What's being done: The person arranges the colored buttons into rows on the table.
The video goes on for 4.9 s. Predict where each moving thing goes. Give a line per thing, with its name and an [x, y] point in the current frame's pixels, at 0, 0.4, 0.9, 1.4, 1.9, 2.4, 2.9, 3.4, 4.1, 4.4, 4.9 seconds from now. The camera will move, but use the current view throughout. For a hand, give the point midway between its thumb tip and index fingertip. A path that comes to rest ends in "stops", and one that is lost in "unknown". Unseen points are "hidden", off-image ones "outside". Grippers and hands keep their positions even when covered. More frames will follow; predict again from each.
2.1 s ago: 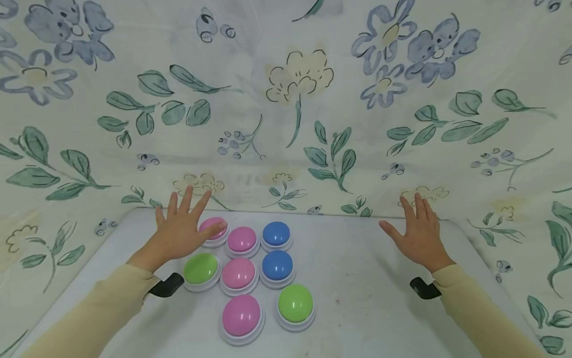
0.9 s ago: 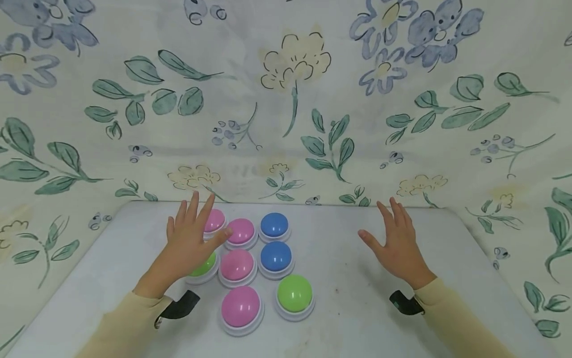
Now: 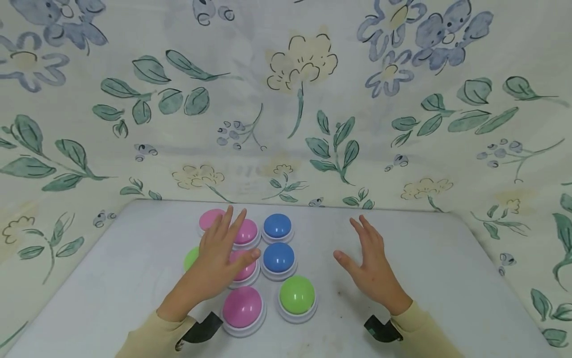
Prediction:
green dome button with white base: [297, 297] [297, 297] [297, 297] [297, 297] [297, 297] [297, 297] [298, 296] [303, 286] [314, 266] [319, 255] [326, 241]
left hand: [239, 229] [247, 236] [257, 249] [272, 266] [276, 284] [277, 292] [278, 293] [283, 283] [291, 264] [295, 255] [303, 239]
right hand: [328, 235] [314, 244] [299, 259] [290, 270] [286, 281] [286, 294] [285, 292] [291, 283] [301, 265] [305, 254] [313, 240]

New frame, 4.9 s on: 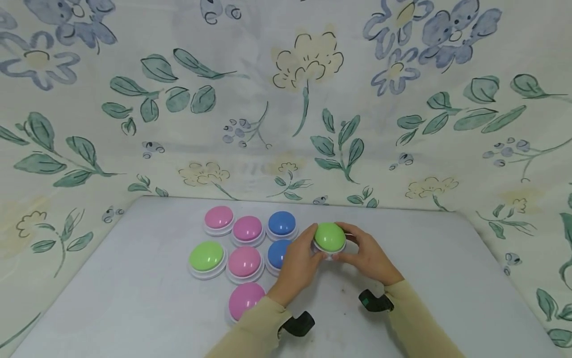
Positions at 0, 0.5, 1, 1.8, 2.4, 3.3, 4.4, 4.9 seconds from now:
green dome button with white base: [330, 239] [335, 230] stops
left hand: [307, 237] [311, 228] [311, 225] [312, 226] [312, 226] [308, 221] [284, 215] [269, 233]
right hand: [317, 238] [322, 230] [322, 228] [324, 227] [325, 228] [330, 222] [301, 222] [284, 236]

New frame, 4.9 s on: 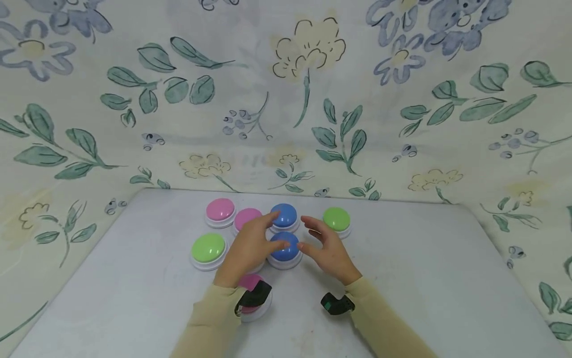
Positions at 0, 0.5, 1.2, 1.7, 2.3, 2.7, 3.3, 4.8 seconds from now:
blue dome button with white base: [285, 250] [285, 250] [285, 249] [285, 249] [288, 245] [294, 240] [305, 235] [346, 221]
left hand: [270, 227] [268, 239] [269, 247] [268, 248] [270, 244] [276, 238] [286, 232] [323, 218]
right hand: [285, 229] [277, 239] [275, 245] [276, 246] [279, 244] [284, 239] [296, 232] [333, 219]

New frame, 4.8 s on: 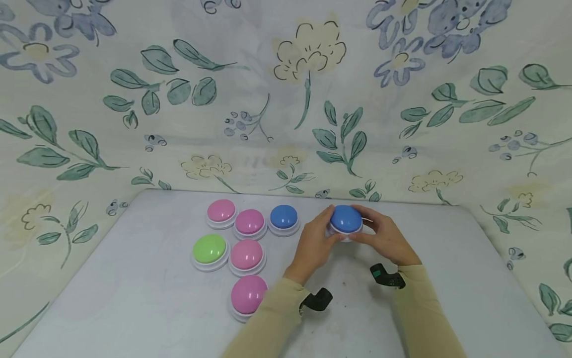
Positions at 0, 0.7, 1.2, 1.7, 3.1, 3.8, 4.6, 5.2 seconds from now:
blue dome button with white base: [346, 222] [362, 220] [369, 222] [374, 223] [372, 226] stops
left hand: [323, 219] [339, 217] [347, 218] [351, 220] [348, 225] [348, 226] [320, 197] [286, 194]
right hand: [333, 220] [349, 218] [355, 219] [360, 221] [360, 224] [360, 223] [355, 211] [328, 207]

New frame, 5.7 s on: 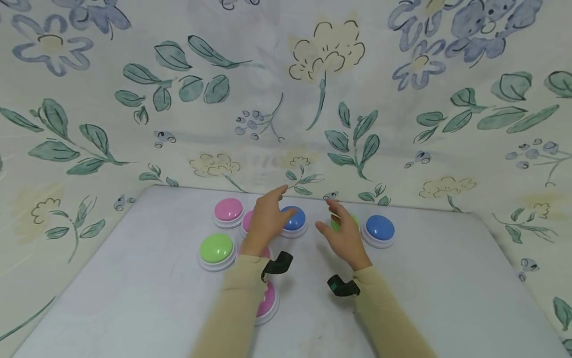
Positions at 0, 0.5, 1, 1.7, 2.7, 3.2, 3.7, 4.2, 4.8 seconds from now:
blue dome button with white base: [293, 221] [293, 221] [293, 221] [292, 220] [293, 217] [299, 214] [309, 215] [321, 216] [341, 220]
left hand: [278, 197] [270, 202] [271, 211] [271, 218] [274, 216] [280, 213] [289, 214] [301, 215] [320, 217]
right hand: [307, 209] [290, 210] [285, 214] [282, 219] [283, 216] [288, 214] [297, 213] [310, 215] [328, 219]

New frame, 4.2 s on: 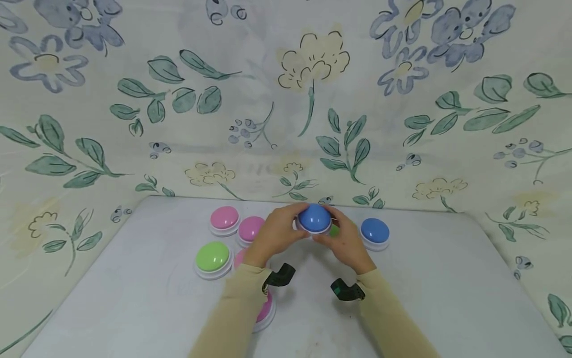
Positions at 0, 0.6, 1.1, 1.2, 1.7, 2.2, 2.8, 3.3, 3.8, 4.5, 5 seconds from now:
blue dome button with white base: [315, 220] [335, 223] [349, 224] [352, 225] [369, 227] [385, 227] [397, 228] [407, 229] [411, 231] stops
left hand: [295, 219] [314, 221] [327, 223] [330, 223] [345, 225] [361, 225] [373, 225] [383, 226] [386, 229] [387, 229] [390, 233]
right hand: [304, 219] [322, 222] [336, 223] [339, 224] [355, 227] [371, 227] [384, 227] [394, 228] [399, 231] [402, 232] [401, 236]

